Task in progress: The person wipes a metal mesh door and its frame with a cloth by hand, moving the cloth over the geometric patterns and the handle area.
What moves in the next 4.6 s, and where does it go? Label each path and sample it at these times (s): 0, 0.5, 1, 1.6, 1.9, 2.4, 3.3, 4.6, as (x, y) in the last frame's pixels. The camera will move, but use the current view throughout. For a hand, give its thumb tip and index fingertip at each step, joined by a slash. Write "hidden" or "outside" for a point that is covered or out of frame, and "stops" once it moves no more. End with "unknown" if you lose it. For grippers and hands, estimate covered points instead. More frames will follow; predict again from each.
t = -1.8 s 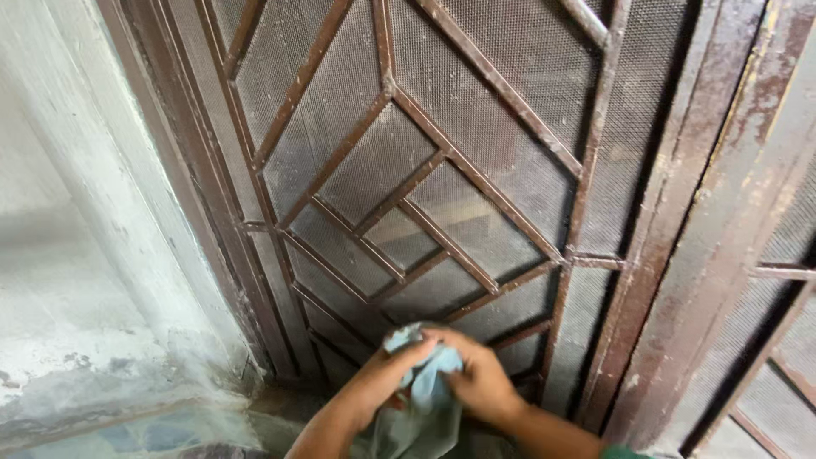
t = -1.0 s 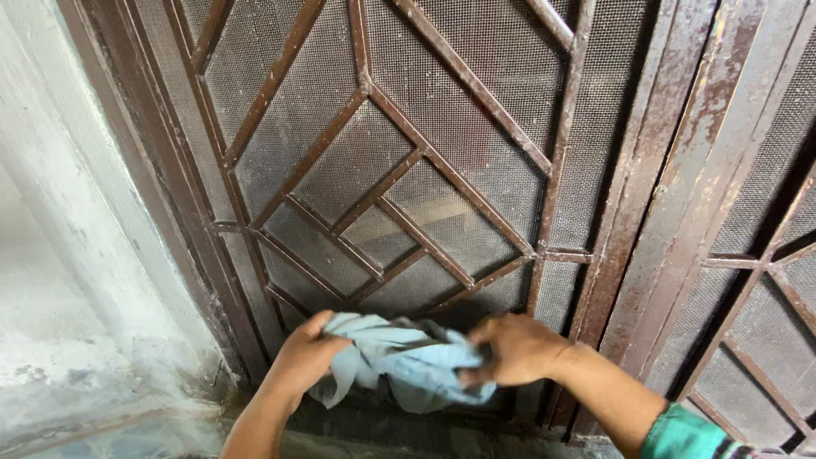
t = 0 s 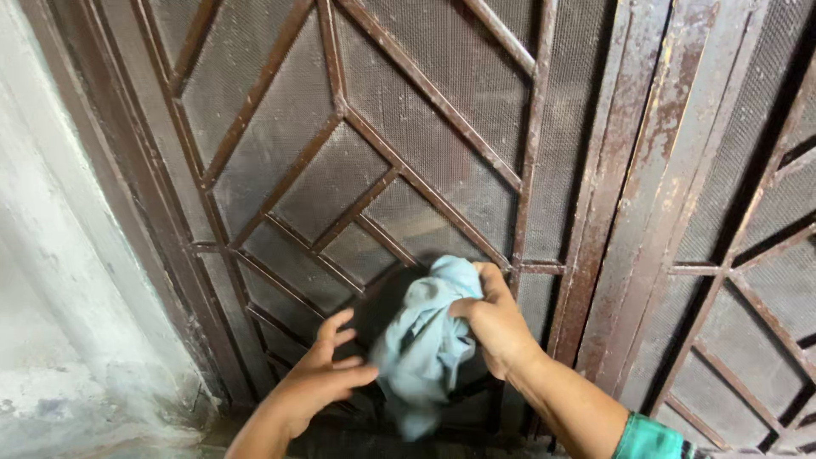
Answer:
light blue cloth: (425, 338) (404, 335) (380, 334) (413, 309) (396, 316) (411, 319) (422, 349) (448, 338)
left hand: (377, 362)/(347, 313) (400, 352)/(397, 336) (350, 319)/(355, 301) (377, 316)/(376, 303) (377, 318)/(391, 304) (318, 367)/(322, 320) (346, 406)/(340, 343) (357, 399)/(340, 342)
right hand: (451, 309)/(453, 271) (439, 315)/(434, 256) (420, 332)/(427, 274) (422, 312)/(421, 291) (396, 348)/(391, 305) (412, 358)/(393, 340) (429, 392)/(412, 370) (472, 345)/(443, 350)

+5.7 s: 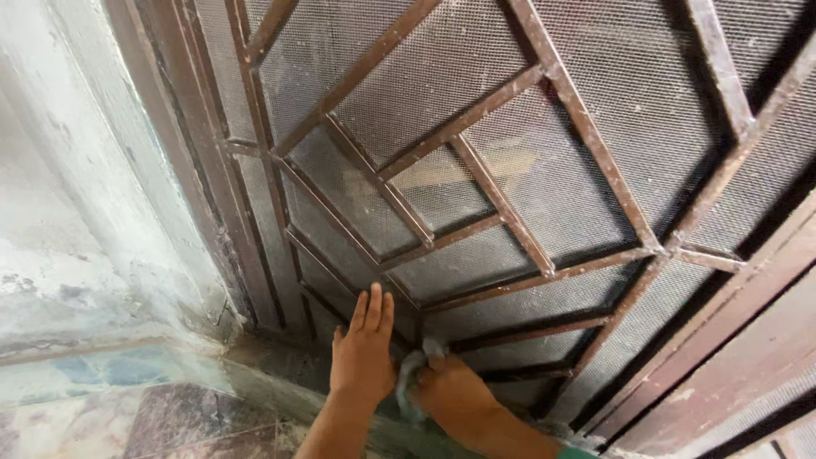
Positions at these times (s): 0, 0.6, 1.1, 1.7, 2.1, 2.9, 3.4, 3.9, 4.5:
light blue cloth: (418, 376) (387, 320) (407, 374) (413, 387) (416, 288) (396, 349) (407, 379) (410, 376) (431, 378)
left hand: (380, 358)/(387, 292) (358, 309)/(356, 273) (355, 330)/(359, 272) (354, 336)/(362, 270) (353, 340)/(358, 272) (359, 342)/(361, 277) (349, 341)/(359, 274) (351, 343)/(360, 275) (356, 341)/(359, 274)
right hand: (427, 396)/(416, 382) (390, 365)/(385, 340) (411, 409)/(406, 385) (421, 416)/(409, 383) (424, 323)/(416, 289) (425, 379)/(402, 355) (423, 415)/(399, 385) (446, 411)/(406, 377) (457, 410)/(439, 381)

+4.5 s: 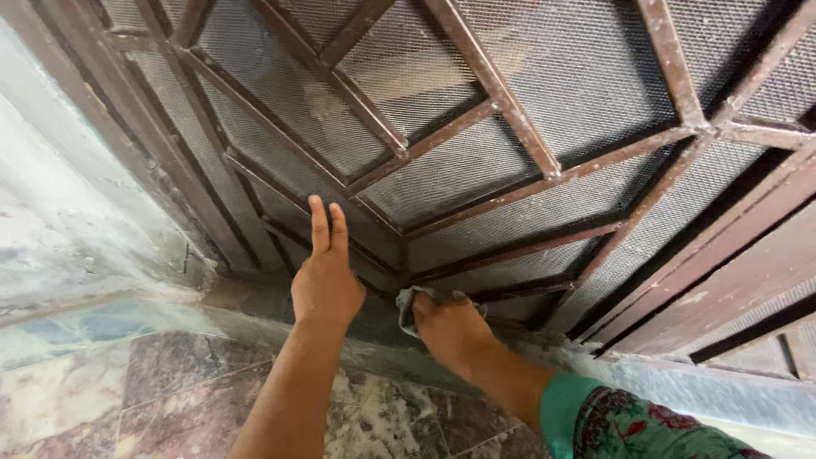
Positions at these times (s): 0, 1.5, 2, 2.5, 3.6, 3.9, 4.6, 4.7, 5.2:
light blue cloth: (423, 309) (458, 331) (485, 339) (510, 299) outside outside outside outside outside
left hand: (335, 281)/(328, 206) (400, 301)/(355, 232) (410, 298)/(358, 231) (426, 294)/(360, 230) outside unknown
right hand: (452, 338)/(432, 311) (494, 356)/(466, 336) (512, 380)/(488, 342) (544, 343)/(496, 299) outside outside outside outside outside

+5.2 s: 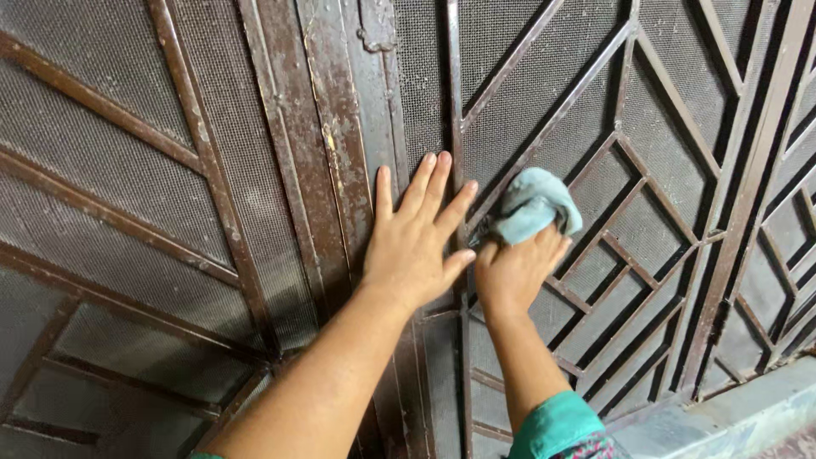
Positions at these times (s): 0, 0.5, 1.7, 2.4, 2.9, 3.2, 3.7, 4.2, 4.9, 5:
light blue cloth: (533, 208) (512, 244) (605, 191) (630, 181) (531, 153) (516, 171) (520, 99) outside (600, 137) (668, 51)
left hand: (474, 255)/(473, 178) (473, 247)/(471, 198) (474, 277)/(470, 202) (473, 282)/(470, 206) (470, 288)/(467, 215) (462, 242)/(454, 154) (463, 219)/(457, 115) (467, 232)/(460, 110) (472, 241)/(460, 113) (474, 240)/(461, 113)
right hand: (495, 241)/(525, 210) (472, 255)/(491, 240) (574, 206)/(609, 184) (599, 204)/(610, 176) (489, 195)/(499, 166) (524, 197)/(514, 172) (478, 140)/(493, 109) (624, 37)/outside (580, 171)/(575, 152) (624, 91)/(663, 55)

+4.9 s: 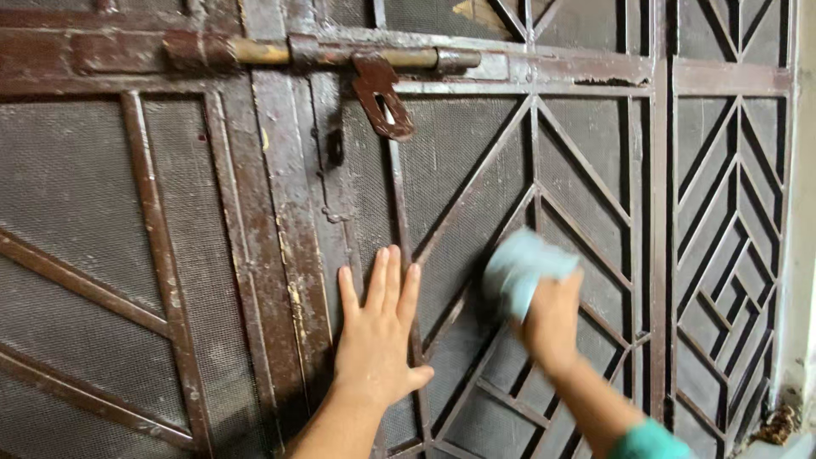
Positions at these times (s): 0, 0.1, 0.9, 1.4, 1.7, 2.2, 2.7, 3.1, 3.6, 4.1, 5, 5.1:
light blue cloth: (527, 272) (564, 209) (609, 295) (582, 248) (610, 278) (615, 292) (599, 290) (604, 337) (565, 327) (517, 328) (519, 278) (513, 297)
left hand: (428, 375)/(410, 263) (430, 374)/(410, 262) (479, 373)/(459, 280) (479, 373)/(457, 280) (484, 370)/(455, 279) (482, 374)/(457, 281) (480, 375)/(456, 284) (479, 374)/(451, 283) (472, 387)/(454, 285) (454, 391)/(450, 283) (396, 399)/(423, 302) (396, 401)/(423, 302)
right hand: (515, 299)/(509, 285) (539, 235)/(561, 212) (586, 278)/(609, 295) (559, 249)/(585, 245) (588, 275)/(617, 280) (599, 266)/(607, 300) (580, 287)/(588, 288) (596, 315)/(589, 325) (538, 326)/(549, 315) (489, 331)/(494, 329) (477, 292)/(501, 268) (466, 317)/(476, 299)

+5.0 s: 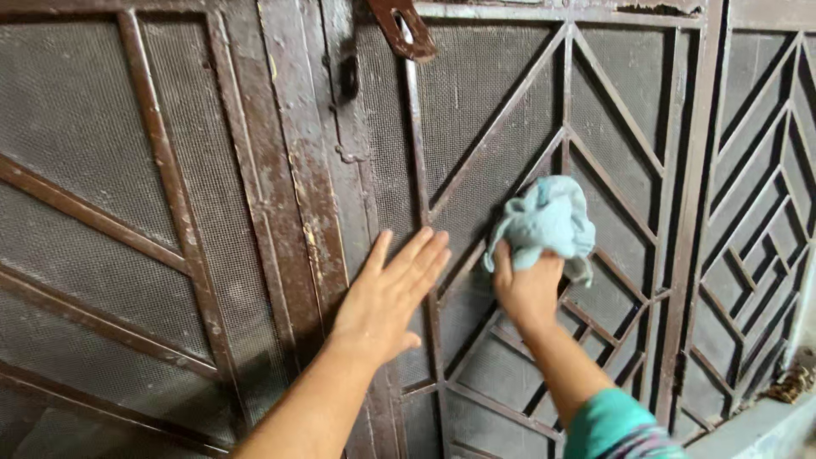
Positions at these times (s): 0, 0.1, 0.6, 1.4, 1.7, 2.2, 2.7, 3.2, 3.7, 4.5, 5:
light blue cloth: (546, 227) (537, 247) (478, 351) (466, 240) (458, 123) (460, 175) (363, 79) (372, 84) (349, 81) outside outside
left hand: (415, 343)/(443, 249) (415, 345)/(443, 249) (384, 348)/(417, 253) (381, 357)/(399, 274) (383, 360)/(404, 270) (327, 221)/(338, 152) (302, 193)/(288, 87) (275, 222)/(276, 103) (229, 228)/(253, 118) (226, 158)/(248, 92) (224, 79)/outside
right hand: (500, 241)/(526, 217) (487, 267)/(499, 248) (443, 378)/(445, 353) (430, 260)/(441, 244) (382, 156)/(425, 139) (436, 208)/(430, 189) (318, 115)/(332, 93) (347, 89)/(348, 61) (337, 88)/(359, 68) outside outside

